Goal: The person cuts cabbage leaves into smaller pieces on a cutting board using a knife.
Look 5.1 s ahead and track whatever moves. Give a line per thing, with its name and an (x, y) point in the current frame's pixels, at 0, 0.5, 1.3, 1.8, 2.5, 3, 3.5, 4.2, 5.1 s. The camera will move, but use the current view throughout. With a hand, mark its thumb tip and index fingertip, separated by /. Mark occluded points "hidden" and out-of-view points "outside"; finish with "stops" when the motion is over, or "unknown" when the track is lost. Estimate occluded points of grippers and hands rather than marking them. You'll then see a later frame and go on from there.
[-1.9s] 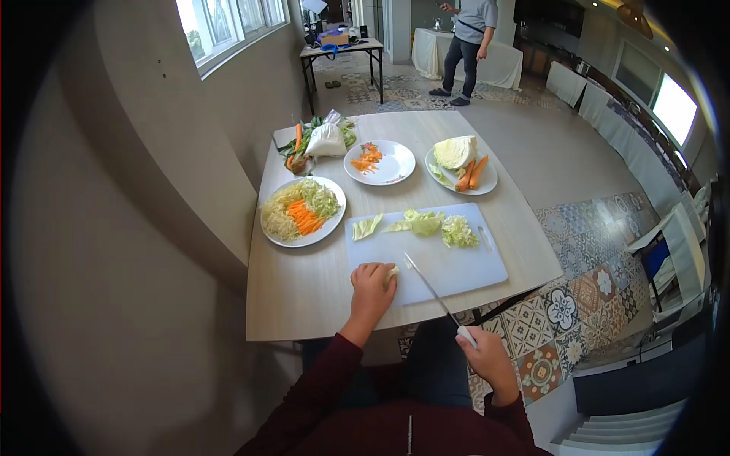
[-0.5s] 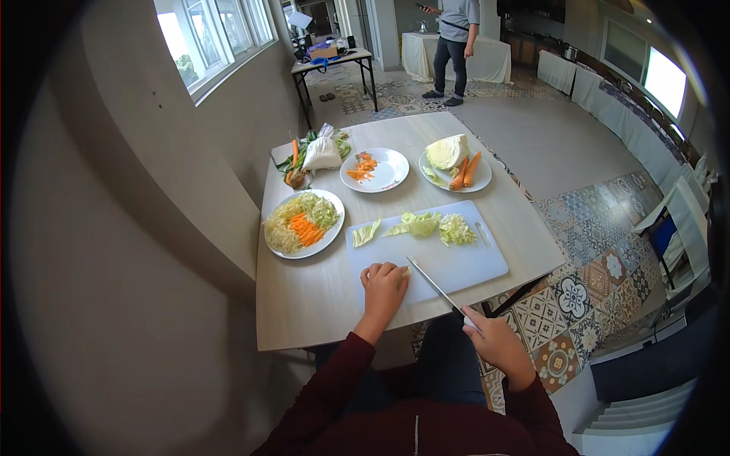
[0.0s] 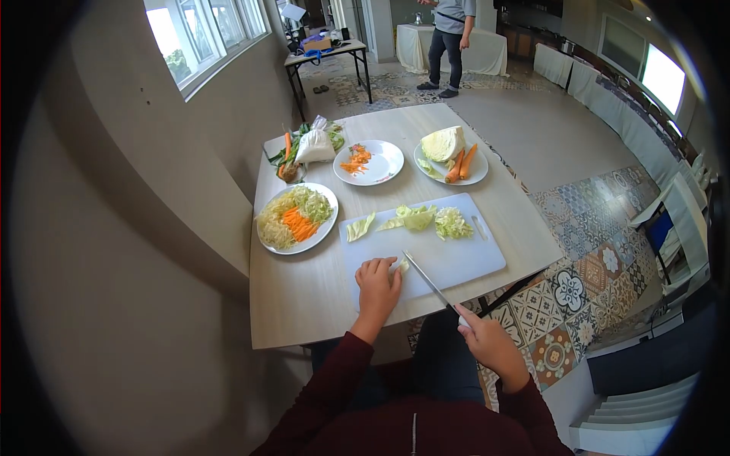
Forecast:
white-handled kitchen knife: (438, 292) (434, 295) (435, 304) (422, 284) (431, 301) (440, 297) (432, 300) (424, 288) (429, 299)
right hand: (460, 328)/(459, 305) (455, 330)/(451, 303) (452, 344)/(451, 318) (436, 317)/(432, 293) (444, 335)/(441, 310) (451, 333)/(450, 306) (444, 338)/(442, 311) (436, 323)/(434, 299) (440, 330)/(438, 307)

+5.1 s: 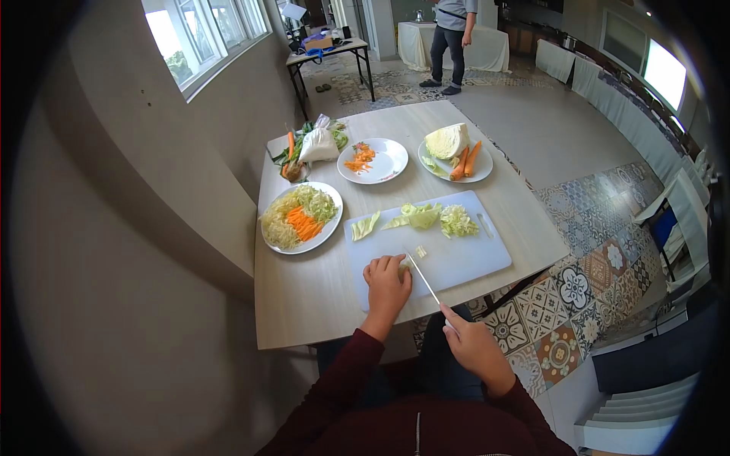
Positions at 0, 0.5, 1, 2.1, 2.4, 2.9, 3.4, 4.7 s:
right hand: (446, 330)/(444, 306) (459, 332)/(458, 306) (447, 339)/(445, 311) (439, 326)/(437, 302) (456, 347)/(453, 321) (453, 342)/(450, 315) (457, 340)/(455, 313) (455, 344)/(452, 319)

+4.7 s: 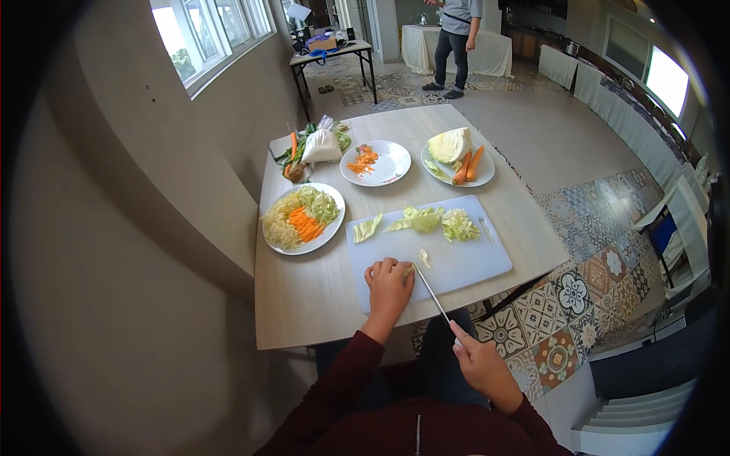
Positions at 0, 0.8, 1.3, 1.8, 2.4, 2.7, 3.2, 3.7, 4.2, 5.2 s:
white-handled kitchen knife: (441, 310) (441, 309) (440, 305) (446, 298) (450, 298) (450, 298) (450, 298) (448, 293) (442, 309) (470, 306)
right hand: (456, 347)/(453, 322) (455, 344)/(452, 320) (454, 338)/(451, 315) (463, 335)/(460, 309) (465, 333)/(462, 308) (465, 334)/(462, 309) (463, 333)/(461, 310) (466, 334)/(462, 307) (456, 343)/(452, 315) (499, 338)/(489, 316)

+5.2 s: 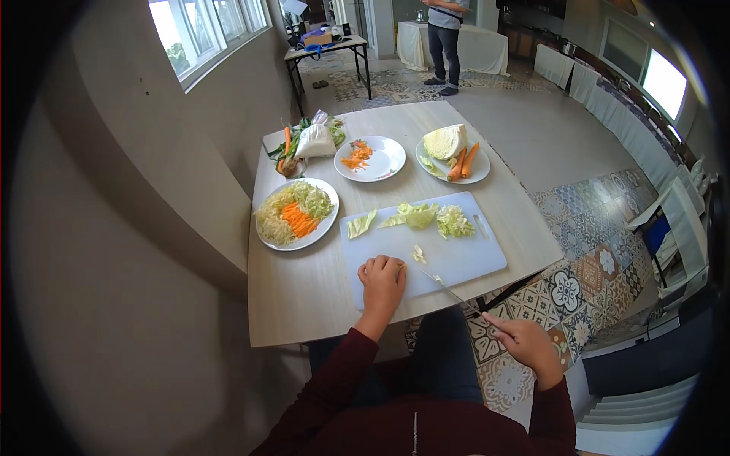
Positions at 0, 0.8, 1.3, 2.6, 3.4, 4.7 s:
white-handled kitchen knife: (465, 303) (475, 275) (492, 287) (480, 267) (505, 271) (488, 276)
left hand: (403, 270)/(401, 267) (417, 272)/(405, 253) (429, 268)/(421, 250) (389, 280)/(384, 267) stops
right hand: (495, 335)/(484, 313) (508, 299)/(498, 281) (521, 316)/(515, 298) (512, 289)/(503, 276) (534, 288)/(526, 276) (512, 306)/(509, 287)

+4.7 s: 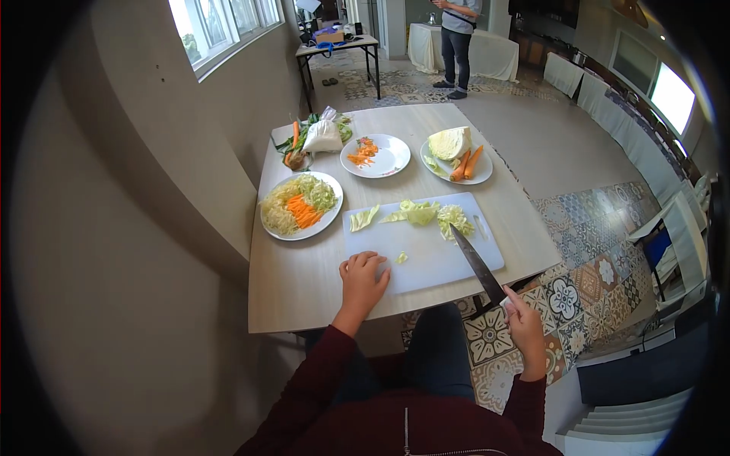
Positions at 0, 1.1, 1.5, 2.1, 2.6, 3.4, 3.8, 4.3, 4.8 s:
white-handled kitchen knife: (485, 275) (431, 289) (432, 292) (432, 296) (440, 290) (434, 296) (429, 290) (424, 287) (433, 287)
left hand: (387, 272)/(383, 260) (400, 267)/(400, 258) (400, 265)/(400, 261) (400, 266)/(400, 261) (400, 267)/(397, 255) (398, 264)/(395, 262) (398, 265)/(395, 262) (394, 264)/(392, 261) (391, 260)/(391, 250)
right hand: (507, 305)/(506, 286) (455, 331)/(450, 300) (457, 339)/(451, 308) (452, 339)/(445, 309) (461, 332)/(454, 302) (459, 336)/(450, 307) (453, 329)/(444, 300) (447, 327)/(437, 299) (460, 329)/(447, 301)

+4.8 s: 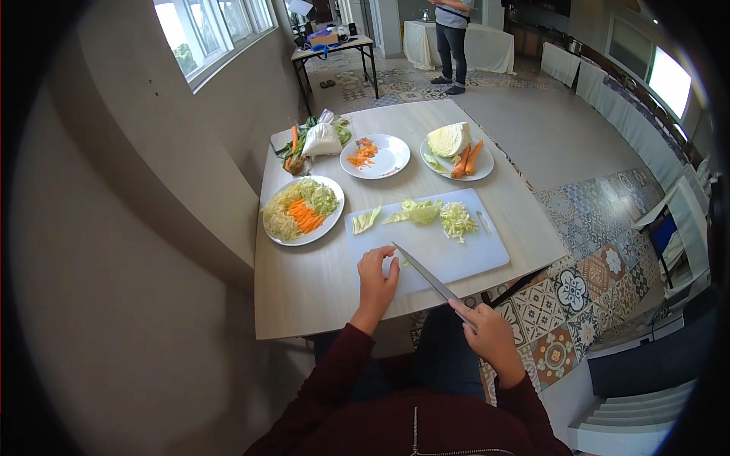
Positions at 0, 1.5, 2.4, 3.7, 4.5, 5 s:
white-handled kitchen knife: (438, 286) (484, 270) (480, 272) (478, 275) (484, 285) (478, 283)
long cabbage leaf strip: (396, 218) (396, 218) (396, 218) (401, 221) (409, 208) (397, 213)
left hand: (395, 261)/(394, 251) (392, 259)/(391, 255) (393, 259)/(393, 258) (411, 233)/(405, 226) (412, 210)/(407, 205) (397, 218)/(391, 213)
right hand: (466, 327)/(452, 300) (505, 307)/(501, 280) (508, 310)/(500, 288) (499, 317)/(497, 292) (503, 324)/(501, 300) (497, 324)/(496, 301)

